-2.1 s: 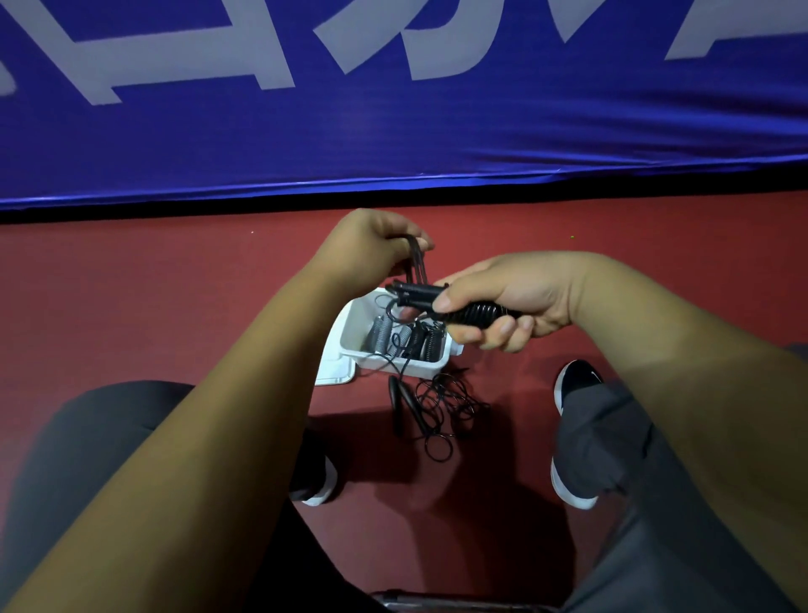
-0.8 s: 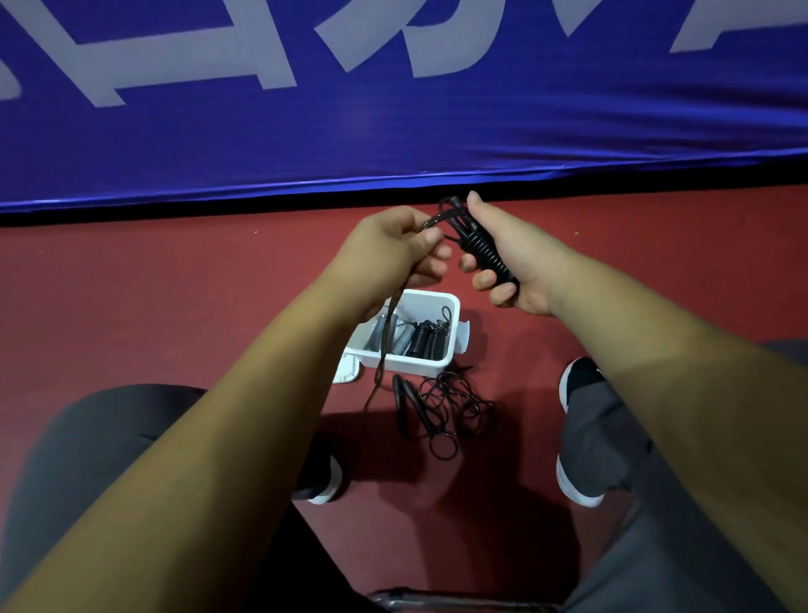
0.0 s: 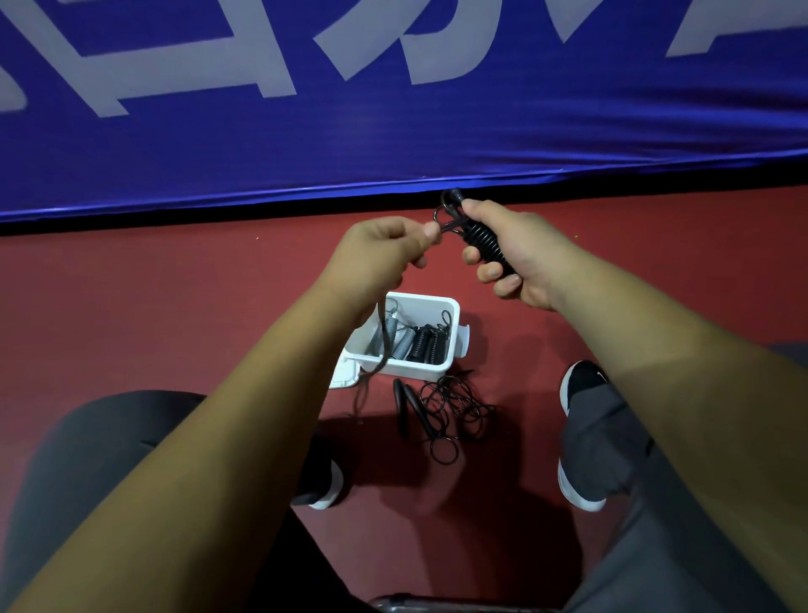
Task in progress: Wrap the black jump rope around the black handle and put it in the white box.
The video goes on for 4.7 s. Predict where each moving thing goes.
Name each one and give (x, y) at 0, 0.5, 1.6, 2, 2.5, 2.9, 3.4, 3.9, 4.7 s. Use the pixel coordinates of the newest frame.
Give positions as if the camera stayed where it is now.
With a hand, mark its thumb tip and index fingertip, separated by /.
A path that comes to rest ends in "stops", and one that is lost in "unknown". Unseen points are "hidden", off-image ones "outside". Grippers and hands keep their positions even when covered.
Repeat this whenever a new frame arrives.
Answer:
black jump rope with black handles: (477, 235) (471, 237) (495, 248) (481, 246) (487, 250) (501, 235) (469, 262) (457, 312) (458, 267)
left hand: (427, 229)/(432, 243) (438, 270)/(424, 285) (415, 254)/(434, 242) (414, 321)/(422, 319) (457, 313)/(473, 300) (438, 282)/(454, 278) (417, 282)/(426, 294) (412, 245)/(434, 239) (425, 250)/(434, 222)
right hand: (464, 206)/(462, 227) (451, 216)/(459, 232) (472, 218)/(475, 236) (459, 219)/(465, 235) (463, 219)/(470, 235) (477, 206)/(484, 224) (441, 238)/(449, 281) (432, 304)/(437, 328) (429, 267)/(436, 273)

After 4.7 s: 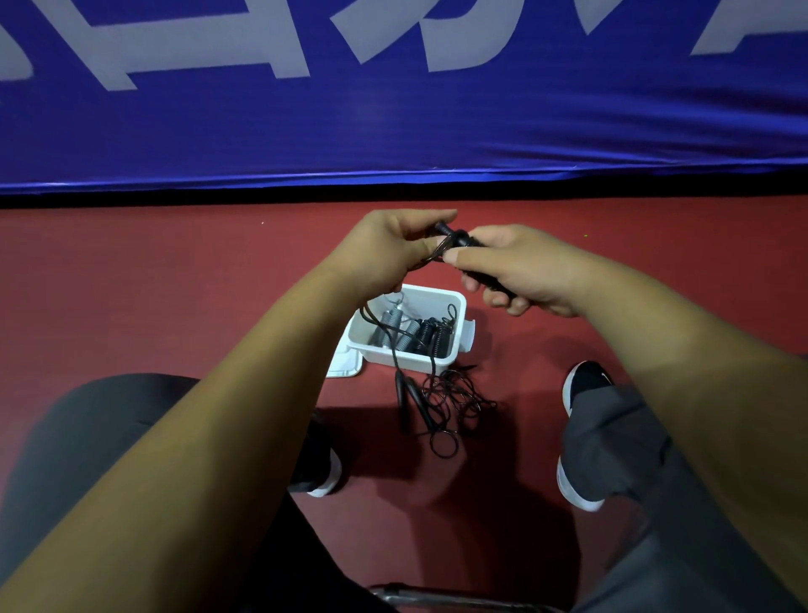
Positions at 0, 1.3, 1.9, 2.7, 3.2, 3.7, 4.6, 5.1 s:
black jump rope with black handles: (475, 259) (475, 262) (476, 255) (482, 260) (479, 260) (488, 255) (487, 262) (494, 262)
left hand: (441, 241)/(452, 212) (435, 240)/(446, 247) (435, 225)/(449, 227) (439, 239)/(436, 256) (427, 280)/(428, 286) (460, 282)/(447, 279) (438, 253)/(438, 280) (430, 263)/(452, 282)
right hand: (445, 258)/(451, 265) (439, 258)/(440, 263) (440, 246)/(447, 253) (454, 268)/(457, 269) (462, 276)/(470, 272) (467, 265)/(487, 259) (464, 273)/(480, 270) (463, 257)/(466, 262)

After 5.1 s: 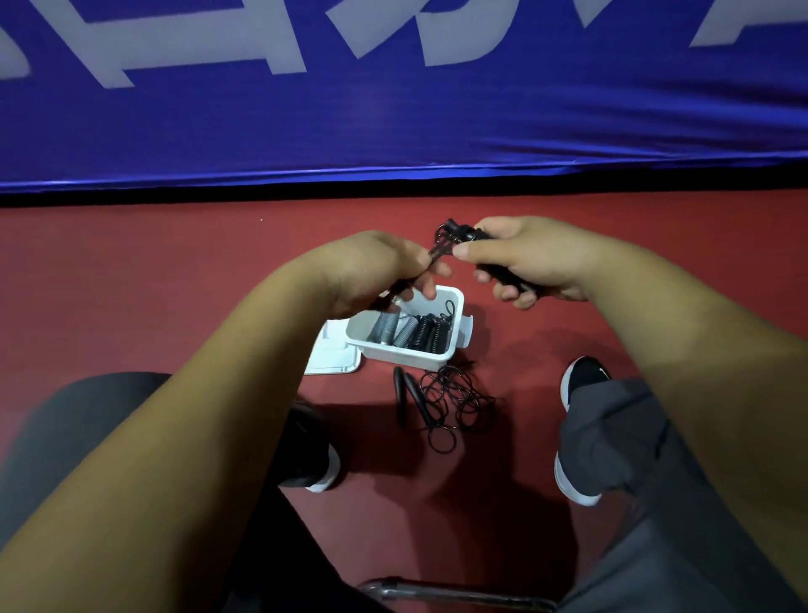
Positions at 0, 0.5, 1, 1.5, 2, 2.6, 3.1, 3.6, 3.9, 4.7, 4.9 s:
black jump rope with black handles: (487, 257) (479, 242) (489, 226) (501, 212) (492, 227) (467, 318) (485, 284) (476, 262) (494, 242) (475, 254) (471, 279)
left hand: (423, 257)/(446, 277) (445, 250)/(437, 280) (421, 269)/(441, 251) (424, 255)/(440, 264) (422, 278)/(409, 287) (429, 249)/(440, 248) (425, 236)/(426, 252) (411, 268)/(406, 284) (430, 199)/(446, 230) (435, 283)/(424, 300) (419, 285)/(425, 302)
right hand: (456, 251)/(460, 256) (458, 205)/(455, 236) (473, 186)/(474, 221) (492, 175)/(481, 211) (477, 194)/(480, 227) (434, 307)/(452, 366) (456, 259)/(457, 273) (452, 239)/(453, 254) (485, 185)/(466, 227) (452, 217)/(453, 259) (439, 253)/(445, 297)

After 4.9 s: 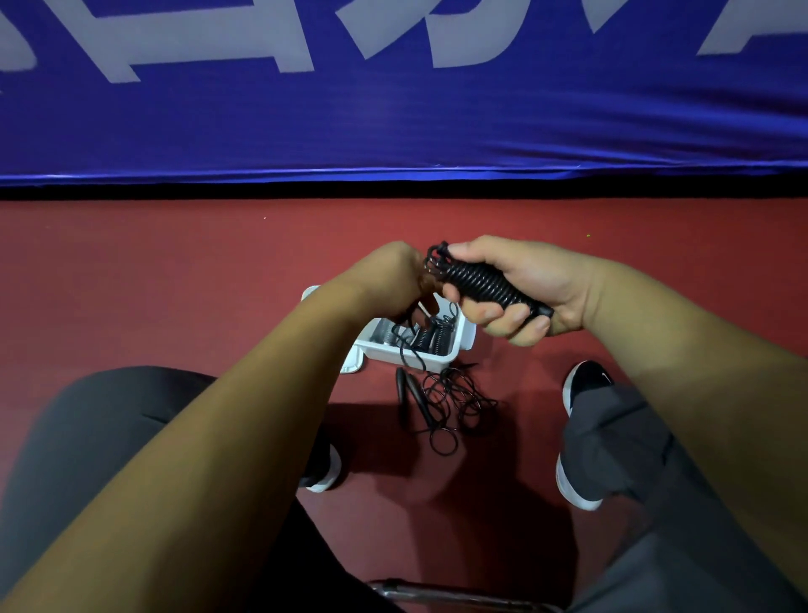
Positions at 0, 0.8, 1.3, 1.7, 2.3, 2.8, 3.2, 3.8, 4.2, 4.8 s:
black jump rope with black handles: (481, 282) (493, 307) (497, 263) (496, 257) (505, 254) (504, 255) (489, 267) (472, 331) (479, 310) (471, 276)
left hand: (428, 286)/(434, 304) (440, 261)/(460, 251) (441, 274)/(433, 267) (461, 255)/(460, 269) (443, 249)/(450, 247) (430, 284)/(448, 288) (434, 289)/(442, 296) (451, 261)/(469, 255) (435, 235)/(458, 238) (446, 235)/(435, 250)
right hand: (451, 255)/(456, 299) (453, 290)/(466, 307) (476, 206)/(466, 254) (479, 202)/(469, 234) (481, 200)/(477, 231) (481, 204)/(474, 248) (457, 229)/(459, 279) (426, 307)/(460, 357) (436, 278)/(445, 302) (447, 271)/(454, 277)

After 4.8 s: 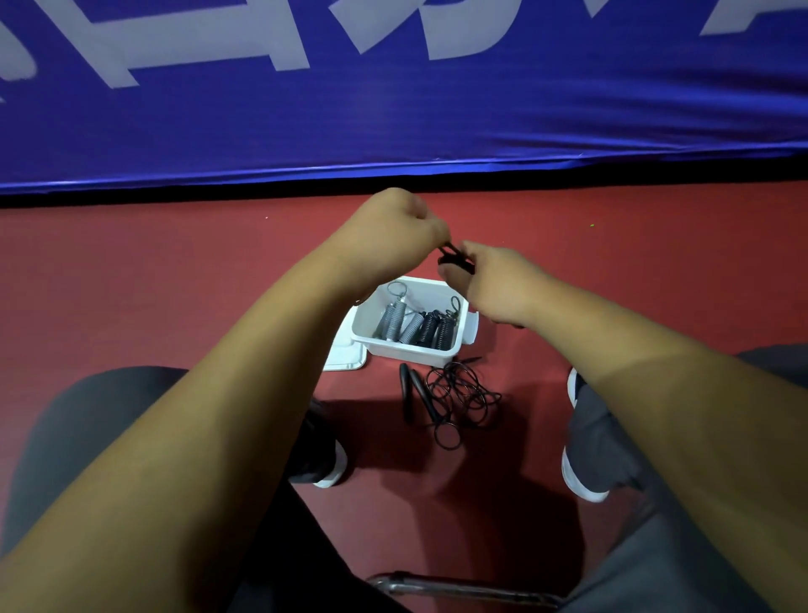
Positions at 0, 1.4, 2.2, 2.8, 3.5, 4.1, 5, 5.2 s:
black jump rope with black handles: (467, 269) (473, 276) (480, 264) (467, 274) (470, 307) (476, 298) (489, 279) (485, 274)
left hand: (439, 229)/(429, 245) (425, 280)/(434, 270) (418, 274)/(440, 280) (424, 288)/(429, 284) (429, 273)/(441, 269) (428, 236)/(454, 227) (434, 232)/(446, 220) (442, 231)/(444, 221)
right hand: (442, 265)/(451, 272) (438, 224)/(439, 251) (477, 224)/(457, 242) (456, 240)/(444, 268) (431, 268)/(406, 330) (436, 256)/(440, 288) (450, 236)/(466, 263) (457, 216)/(463, 256)

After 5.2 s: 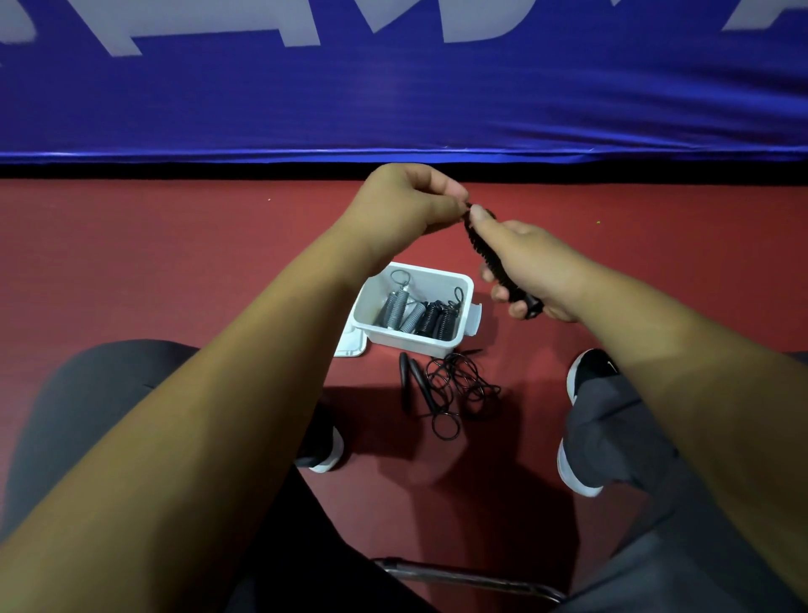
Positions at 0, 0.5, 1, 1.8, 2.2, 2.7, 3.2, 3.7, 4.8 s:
left hand: (456, 216)/(459, 207) (449, 222)/(461, 212) (453, 232)/(463, 195) (455, 237)/(455, 229) (461, 240)/(468, 230) (453, 225)/(458, 230) (455, 233)/(454, 226) (458, 245)/(465, 229) (444, 264)/(444, 272)
right hand: (472, 202)/(475, 244) (476, 195)/(465, 252) (495, 189)/(463, 258) (472, 213)/(464, 263) (475, 214)/(470, 267) (468, 210)/(463, 259) (464, 217)/(464, 258) (467, 211)/(467, 263) (487, 278)/(502, 257)

